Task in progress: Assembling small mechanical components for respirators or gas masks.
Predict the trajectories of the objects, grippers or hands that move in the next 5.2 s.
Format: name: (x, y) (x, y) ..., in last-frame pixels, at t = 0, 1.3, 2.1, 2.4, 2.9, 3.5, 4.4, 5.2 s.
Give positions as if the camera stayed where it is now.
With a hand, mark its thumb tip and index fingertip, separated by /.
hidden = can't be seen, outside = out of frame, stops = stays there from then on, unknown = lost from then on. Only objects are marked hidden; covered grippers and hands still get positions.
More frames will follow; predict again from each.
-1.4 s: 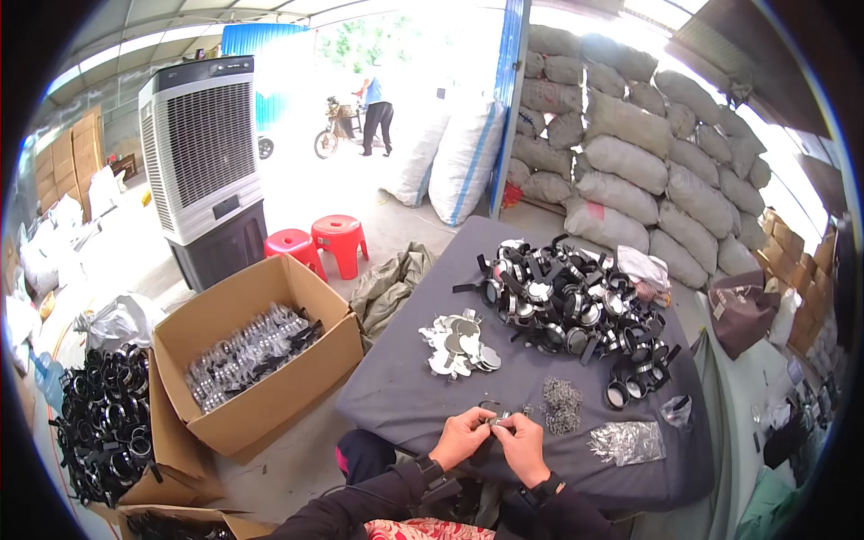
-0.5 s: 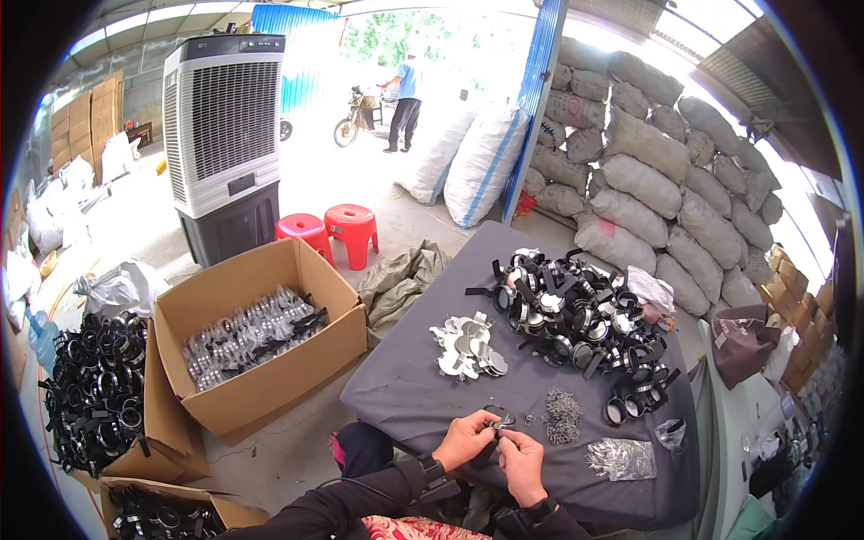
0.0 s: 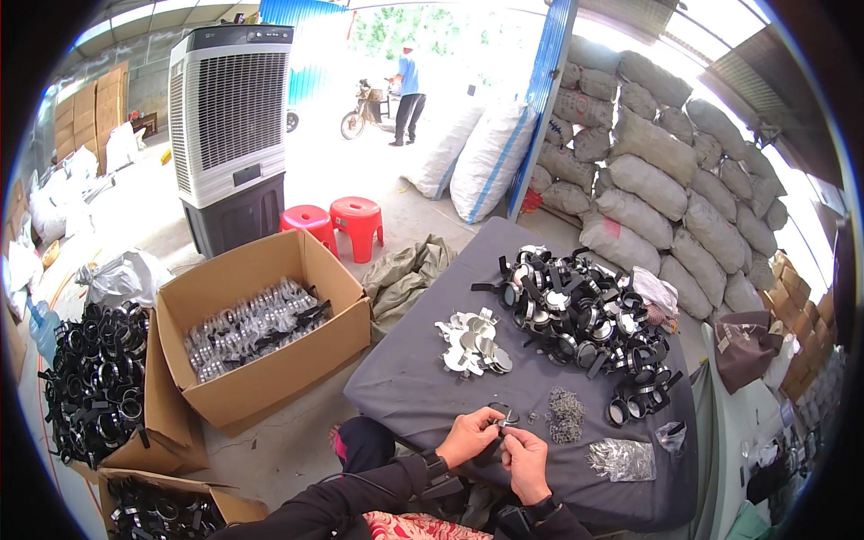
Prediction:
left hand: (496, 426)/(503, 416) (489, 417)/(494, 411) (485, 418)/(492, 409) (480, 415)/(490, 407) (492, 419)/(497, 413) (498, 419)/(504, 412) (489, 419)/(494, 412) (487, 423)/(494, 416)

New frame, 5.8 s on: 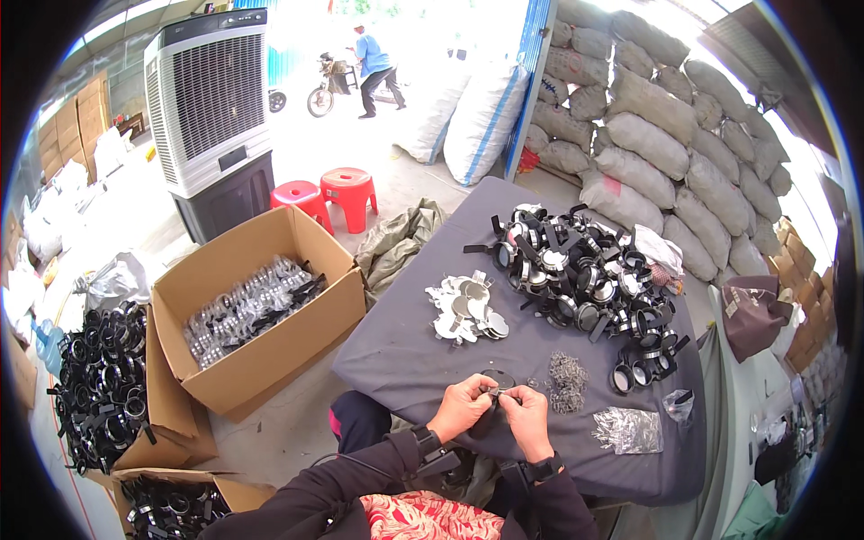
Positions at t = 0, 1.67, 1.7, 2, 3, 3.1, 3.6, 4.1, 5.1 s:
round metal lid with black handle: (491, 391) (501, 393) (501, 394) (488, 376) (481, 379) (480, 379) (482, 374) (485, 388) (482, 386)
left hand: (487, 396)/(494, 386) (498, 399)/(501, 391) (497, 399)/(501, 391) (481, 385)/(488, 376) (479, 386)/(476, 377) (476, 387)/(472, 382) (473, 387)/(472, 383) (471, 389)/(468, 387) (470, 388)/(465, 387)
right hand: (501, 396)/(501, 397) (509, 399)/(510, 402) (508, 399)/(508, 402) (496, 388)/(499, 388) (489, 393)/(491, 383) (486, 392)/(488, 382) (486, 393)/(490, 381) (493, 416)/(486, 405) (491, 414)/(488, 391)

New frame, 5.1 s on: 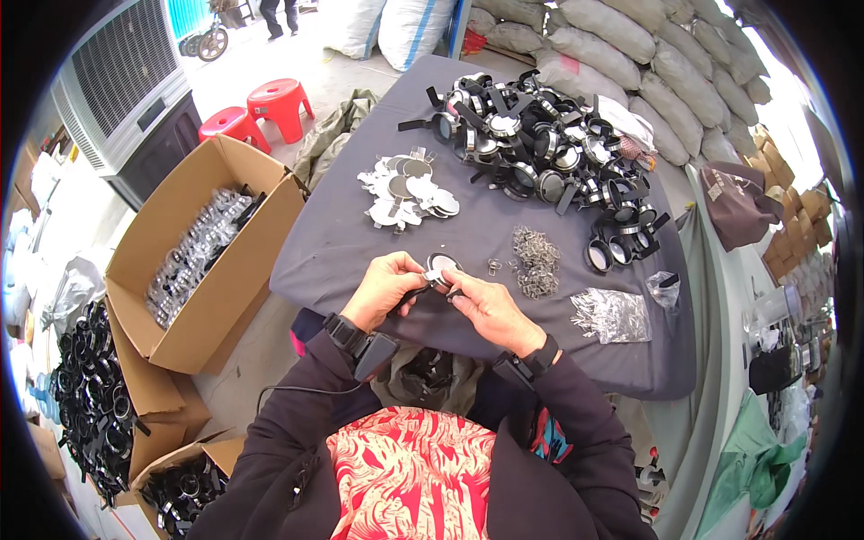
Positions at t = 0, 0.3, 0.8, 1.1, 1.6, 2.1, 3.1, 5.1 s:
left hand: (427, 276)/(422, 276) (426, 273)/(422, 273) (425, 277)/(422, 277) (421, 279)/(420, 279) (425, 289)/(418, 275) (427, 278)/(417, 267) (437, 274)/(424, 263) (449, 276)/(437, 264)
right hand: (455, 303)/(448, 277) (456, 288)/(452, 276) (439, 288)/(441, 274) (435, 284)/(438, 271) (435, 282)/(438, 270) (434, 269)/(429, 258) (439, 264)/(436, 260) (452, 269)/(450, 265)

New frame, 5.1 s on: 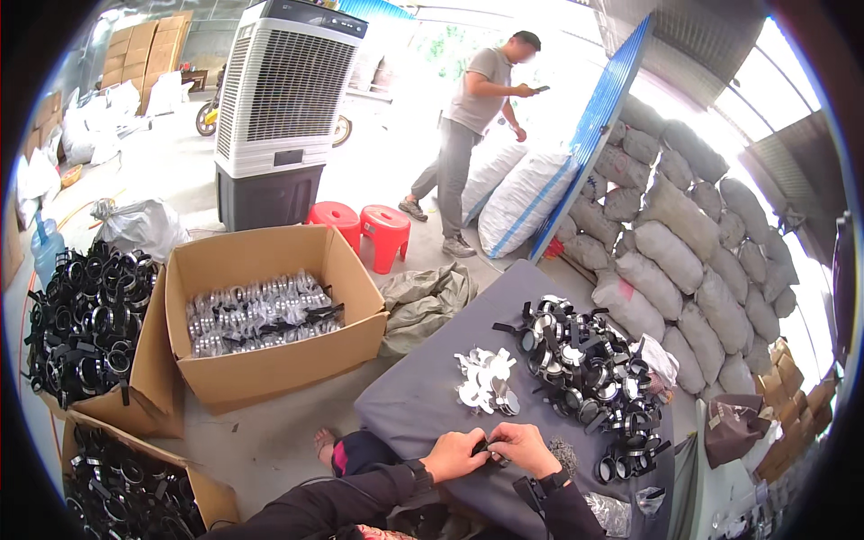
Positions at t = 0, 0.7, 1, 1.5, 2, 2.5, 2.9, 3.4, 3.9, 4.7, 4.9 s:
round metal lid with black handle: (491, 450) (474, 421) (472, 408) (486, 428) (491, 439) stops
red and teal fabric bag: outside outside outside outside outside outside outside (488, 528) (382, 486) (369, 481) (354, 483)
left hand: (486, 452)/(479, 439) (461, 418)/(459, 409) (451, 406)/(452, 388) (458, 433)/(466, 403) (465, 456)/(478, 422) (476, 437)/(493, 399) outside/(620, 536) (471, 509)/(501, 485) (379, 460)/(398, 435) (477, 481)/(493, 460) (474, 486)/(491, 472)
right hand: (492, 447)/(491, 443) (517, 452)/(528, 439) outside/(576, 539) outside outside outside outside (554, 465)/(536, 442) (378, 479)/(373, 467) (382, 496)/(370, 481) (378, 496)/(367, 481)

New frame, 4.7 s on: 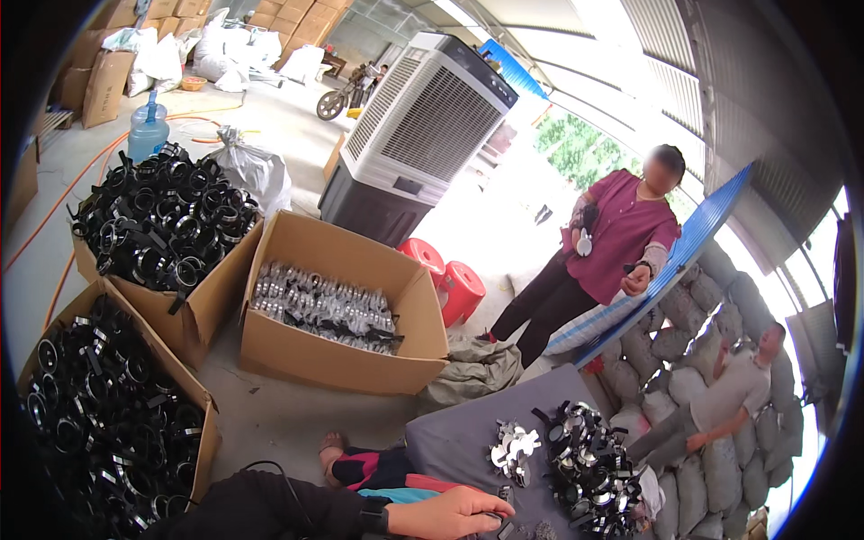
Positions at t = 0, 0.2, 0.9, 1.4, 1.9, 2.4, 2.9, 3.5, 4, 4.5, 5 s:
red and teal fabric bag: (412, 491) (399, 481) (444, 499) (429, 496) (440, 503) (438, 500) (424, 495) (413, 473) (419, 466) (429, 476) (428, 495)
small dark key with loop: hidden hidden hidden hidden hidden hidden (472, 521) (624, 334) hidden hidden hidden
left hand: (493, 522)/(510, 511) (486, 527)/(502, 521) (460, 488)/(472, 480) (438, 479)/(449, 471) (435, 465)/(448, 461) (422, 464)/(435, 457) (402, 441)/(415, 438) (383, 444)/(395, 440) (390, 447)/(400, 443) (403, 467)/(411, 461) (399, 476)/(402, 470)
right hand: (377, 514)/(373, 497) (373, 512)/(369, 495) (360, 521)/(357, 504) (351, 521)/(347, 503) (351, 522)/(347, 506) (371, 501)/(369, 502) (505, 497)/(506, 495) (632, 325)/(634, 331) (623, 329)/(627, 328) (602, 356)/(602, 354) (558, 409)/(560, 404)

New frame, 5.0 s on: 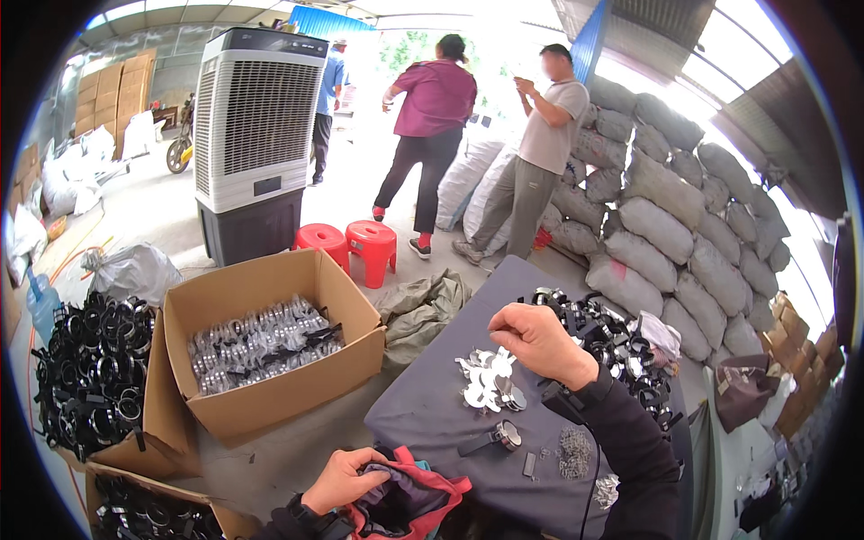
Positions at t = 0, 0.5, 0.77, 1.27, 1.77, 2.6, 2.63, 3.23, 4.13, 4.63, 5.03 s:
red and teal fabric bag: (401, 499) (409, 497) (411, 498) (405, 498) (387, 492) (379, 496) (380, 496) (393, 501) (410, 482) (398, 478) (394, 482)
left hand: (388, 475)/(390, 466) (396, 490)/(396, 482) (395, 488)/(395, 479) (386, 477)/(385, 470) (359, 450)/(362, 445) (361, 453)/(364, 448) (362, 454)/(365, 449) (388, 478)/(390, 468) (409, 485)/(420, 471) (424, 492)/(429, 481) (415, 496)/(421, 487)
right hand: (499, 333)/(499, 326) (521, 367)/(520, 359) (523, 382)/(522, 374) (517, 414)/(517, 404) (477, 512)/(470, 504) (413, 516)/(411, 521) (414, 516)/(413, 521) (418, 522)/(408, 517) (496, 459)/(489, 451) (522, 429)/(514, 426) (504, 416)/(495, 412)

